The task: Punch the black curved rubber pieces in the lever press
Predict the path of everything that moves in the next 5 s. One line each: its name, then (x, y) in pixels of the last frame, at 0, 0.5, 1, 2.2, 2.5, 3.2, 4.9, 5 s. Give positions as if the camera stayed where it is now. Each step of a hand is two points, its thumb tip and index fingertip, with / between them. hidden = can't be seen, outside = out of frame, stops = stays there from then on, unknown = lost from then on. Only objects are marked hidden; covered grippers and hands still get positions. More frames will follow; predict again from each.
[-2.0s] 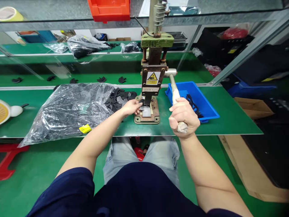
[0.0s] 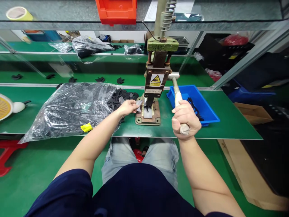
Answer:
tape-wrapped press lever: (178, 98) (178, 98) (178, 98) (211, 64) stops
black curved rubber piece: (147, 107) (147, 107) (147, 107) (151, 123) (151, 125) (145, 118) hidden hidden
grey-faced curved rubber piece: (139, 104) (141, 105) (142, 105) (142, 121) (143, 125) (140, 120) hidden hidden
left hand: (142, 106)/(138, 106) (145, 105)/(140, 107) (145, 107)/(141, 107) (148, 122)/(141, 124) (149, 123)/(143, 126) (145, 120)/(138, 113) (140, 119)/(139, 122) (140, 119)/(139, 122)
right hand: (172, 119)/(176, 124) (173, 119)/(176, 124) (174, 119)/(176, 124) (145, 124)/(147, 122) (147, 126)/(148, 124) (148, 127)/(146, 126) (180, 114)/(184, 112) (180, 113)/(183, 112)

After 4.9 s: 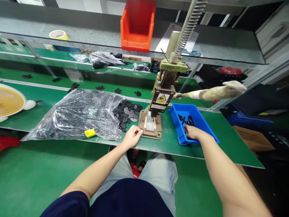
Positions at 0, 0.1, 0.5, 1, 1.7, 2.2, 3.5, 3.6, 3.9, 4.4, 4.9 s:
tape-wrapped press lever: (210, 94) (210, 94) (210, 94) (210, 94) (210, 94) (210, 94) (180, 117) stops
small black plastic clip: hidden hidden (188, 129) (177, 135) (151, 150) (148, 133) hidden hidden hidden hidden hidden
left hand: (142, 131)/(140, 134) (142, 131)/(140, 134) (141, 131)/(139, 134) (149, 140)/(148, 141) (148, 152)/(149, 149) (144, 135)/(145, 134) (140, 115)/(143, 114) (131, 111)/(133, 110) (130, 118)/(132, 112) (131, 119)/(136, 115) (134, 119)/(135, 118)
right hand: (180, 131)/(184, 129) (180, 129)/(183, 129) (190, 129)/(191, 129) (181, 133)/(179, 136) (157, 145)/(154, 148) (167, 133)/(168, 139) (173, 136)/(177, 140) stops

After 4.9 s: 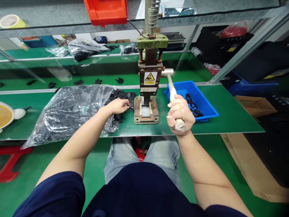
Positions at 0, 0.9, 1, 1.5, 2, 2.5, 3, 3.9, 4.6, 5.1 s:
tape-wrapped press lever: (173, 95) (173, 96) (173, 95) (173, 95) (173, 95) (173, 94) (173, 95) (173, 95) (173, 95) (201, 69)
black curved rubber piece: (131, 108) (143, 107) (143, 107) (142, 105) (142, 105) (142, 105) (142, 105) (142, 105) (142, 105) (139, 105)
grey-faced curved rubber piece: hidden hidden hidden hidden hidden hidden (138, 101) (139, 102) (139, 105) (137, 107)
left hand: (128, 108)/(129, 107) (145, 105)/(140, 105) (146, 105)/(141, 105) (131, 100)/(132, 97) (127, 103)/(128, 102) (134, 105)/(134, 104) (140, 103)/(140, 104) (143, 104)/(138, 104) (144, 106)/(138, 105) (139, 103)/(135, 106)
right hand: (167, 116)/(171, 119) (166, 116)/(171, 119) (167, 116)/(171, 120) (167, 116)/(172, 119) (166, 116)/(171, 119) (166, 115)/(171, 119) (167, 115)/(171, 119) (167, 116)/(171, 119) (168, 115)/(171, 118) (185, 89)/(203, 58)

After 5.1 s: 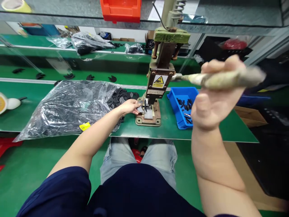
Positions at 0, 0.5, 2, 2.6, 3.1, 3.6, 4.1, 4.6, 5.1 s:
tape-wrapped press lever: (217, 80) (215, 68) stops
black curved rubber piece: (145, 107) (140, 125) hidden hidden hidden hidden hidden hidden hidden
grey-faced curved rubber piece: (140, 108) (138, 120) hidden hidden hidden hidden hidden hidden hidden
small black plastic clip: hidden hidden hidden hidden hidden hidden (180, 118) (151, 128) (144, 111)
left hand: (142, 105)/(138, 107) (142, 119)/(136, 120) (137, 102)/(133, 103) (133, 94)/(132, 103) (138, 117)/(137, 119) (138, 117)/(136, 120) (146, 120)/(144, 116) (149, 131)/(151, 127) (141, 113)/(142, 112)

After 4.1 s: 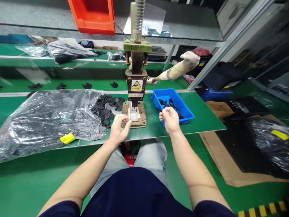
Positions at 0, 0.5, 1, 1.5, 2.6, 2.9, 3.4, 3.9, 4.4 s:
tape-wrapped press lever: (174, 71) (174, 71) (174, 71) (164, 89) (158, 101) stops
small black plastic clip: (161, 116) (136, 129) (129, 113) (133, 110) hidden hidden hidden hidden hidden
black curved rubber piece: hidden hidden hidden hidden hidden (115, 95) (125, 105) (130, 111) (132, 109)
left hand: (130, 122)/(129, 118) (134, 131)/(136, 128) (126, 116)/(127, 115) (129, 111)/(133, 111) (113, 103)/(117, 100) (115, 98)/(115, 97) (127, 107)/(121, 108) (133, 108)/(128, 109) (135, 110)/(132, 108)
right hand: (163, 110)/(163, 111) (139, 124)/(139, 127) (156, 106)/(156, 103) (164, 95)/(166, 100) (154, 121)/(156, 124) stops

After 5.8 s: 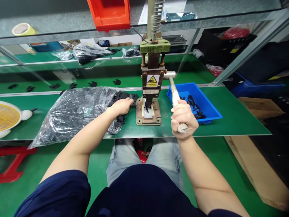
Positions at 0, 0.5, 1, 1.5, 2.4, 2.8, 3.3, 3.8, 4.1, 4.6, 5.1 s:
tape-wrapped press lever: (176, 98) (175, 98) (175, 97) (175, 97) (174, 97) (174, 97) (173, 97) (202, 61) stops
small black plastic clip: hidden hidden hidden hidden hidden hidden hidden hidden (150, 117) (154, 125) (152, 125)
black curved rubber piece: (147, 108) (147, 108) (147, 108) (147, 108) (147, 108) (147, 108) (147, 108) (142, 108) (146, 117) (150, 124) (147, 124)
grey-faced curved rubber piece: hidden (137, 101) (140, 104) (141, 106) (142, 106) (142, 106) (142, 106) (137, 109) (140, 116) (143, 124) (140, 124)
left hand: (129, 108)/(132, 106) (137, 105)/(136, 103) (143, 106)/(139, 106) (145, 106)/(140, 107) (146, 106)/(140, 107) (146, 107)/(140, 106) (146, 107)/(141, 108) (141, 107)/(135, 110) (143, 115)/(136, 118) (149, 123)/(141, 124) (145, 121)/(139, 122)
right hand: (170, 120)/(174, 123) (171, 119)/(174, 123) (171, 120)/(174, 123) (172, 120)/(174, 123) (173, 120)/(174, 123) (173, 120)/(173, 122) (173, 120)/(173, 121) (178, 93)/(187, 80) (144, 121)/(147, 116) (146, 125)/(148, 125) (148, 127)/(148, 126)

